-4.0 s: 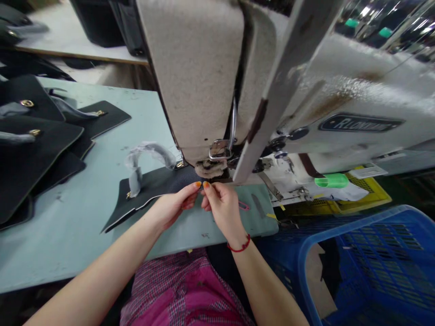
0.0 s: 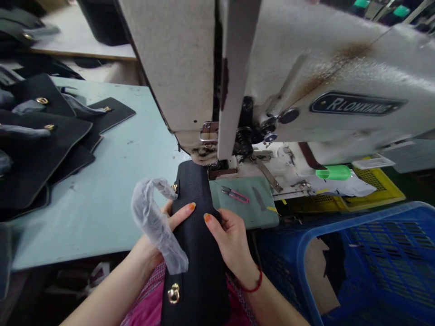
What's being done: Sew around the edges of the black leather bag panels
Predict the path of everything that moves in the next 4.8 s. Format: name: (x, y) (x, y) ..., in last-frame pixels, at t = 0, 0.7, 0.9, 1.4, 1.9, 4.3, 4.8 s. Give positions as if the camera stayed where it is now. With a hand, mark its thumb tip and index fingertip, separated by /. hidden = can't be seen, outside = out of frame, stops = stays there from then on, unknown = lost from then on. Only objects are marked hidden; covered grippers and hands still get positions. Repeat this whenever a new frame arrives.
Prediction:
black leather bag panel with plastic-wrapped handle: (195, 237) (195, 222) (194, 214) (191, 202) (189, 195) (172, 179) (173, 175)
left hand: (196, 205)/(189, 196) (196, 188)/(190, 182) (195, 181)/(191, 176) (194, 169)/(192, 164) (195, 164)/(196, 162) unknown
right hand: (206, 216)/(213, 230) (203, 197)/(211, 211) (202, 189)/(208, 202) (200, 176)/(208, 190) (203, 171)/(209, 188) (200, 170)/(193, 182) (199, 175)/(191, 179)

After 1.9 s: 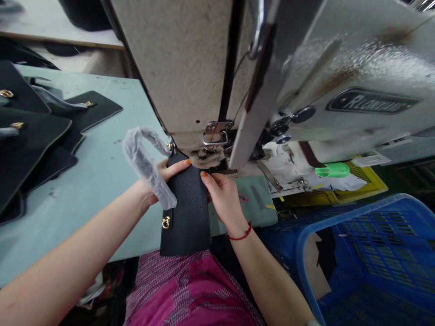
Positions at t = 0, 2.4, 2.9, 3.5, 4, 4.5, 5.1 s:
black leather bag panel with plastic-wrapped handle: (186, 199) (168, 183) (169, 178) (179, 185) (184, 186) stops
right hand: (202, 173)/(208, 191) (198, 171)/(190, 185) (197, 177)/(188, 181) (196, 180)/(200, 198) (196, 185)/(199, 197) (197, 184)/(199, 199) (198, 180)/(202, 196)

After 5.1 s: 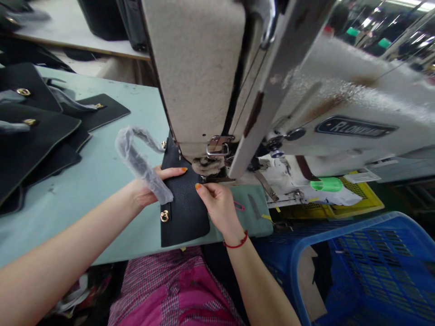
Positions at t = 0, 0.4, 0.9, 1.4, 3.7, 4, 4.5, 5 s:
left hand: (187, 173)/(193, 165) (187, 173)/(193, 167) (186, 174)/(191, 169) (193, 184)/(194, 174) (179, 154)/(182, 144) (137, 179)/(160, 177) (194, 203)/(196, 198) (194, 206)/(187, 218)
right hand: (197, 185)/(200, 201) (197, 184)/(201, 200) (199, 185)/(198, 196) (214, 178)/(217, 186) (201, 196)/(195, 202) (201, 206)/(190, 204) (204, 210)/(192, 215) (203, 214)/(199, 228)

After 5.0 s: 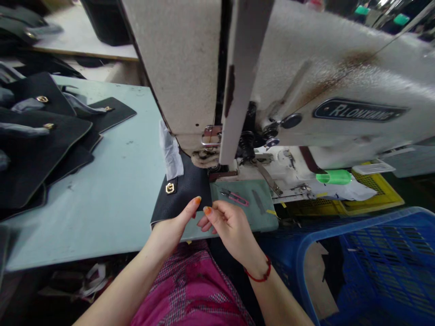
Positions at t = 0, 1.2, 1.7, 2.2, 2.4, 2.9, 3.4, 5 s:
black leather bag panel with plastic-wrapped handle: (185, 179) (182, 171) (179, 166) (170, 159) (166, 160) hidden hidden (150, 191)
left hand: (197, 201)/(191, 212) (197, 188)/(200, 198) (198, 176)/(194, 188) (197, 169)/(188, 181) (197, 167)/(187, 180) unknown
right hand: (205, 207)/(202, 221) (205, 188)/(202, 203) (207, 192)/(199, 205) (195, 213)/(192, 224) (195, 214)/(191, 226) (198, 213)/(195, 226) (217, 199)/(211, 201) (208, 198)/(213, 213)

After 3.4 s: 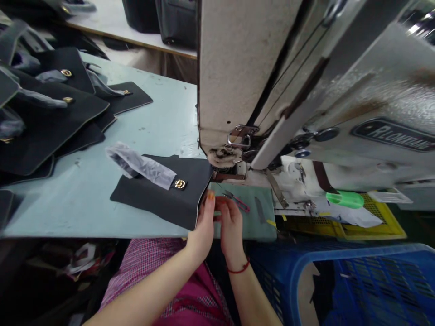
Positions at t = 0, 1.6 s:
right hand: (220, 201)/(213, 202) (212, 198)/(214, 214)

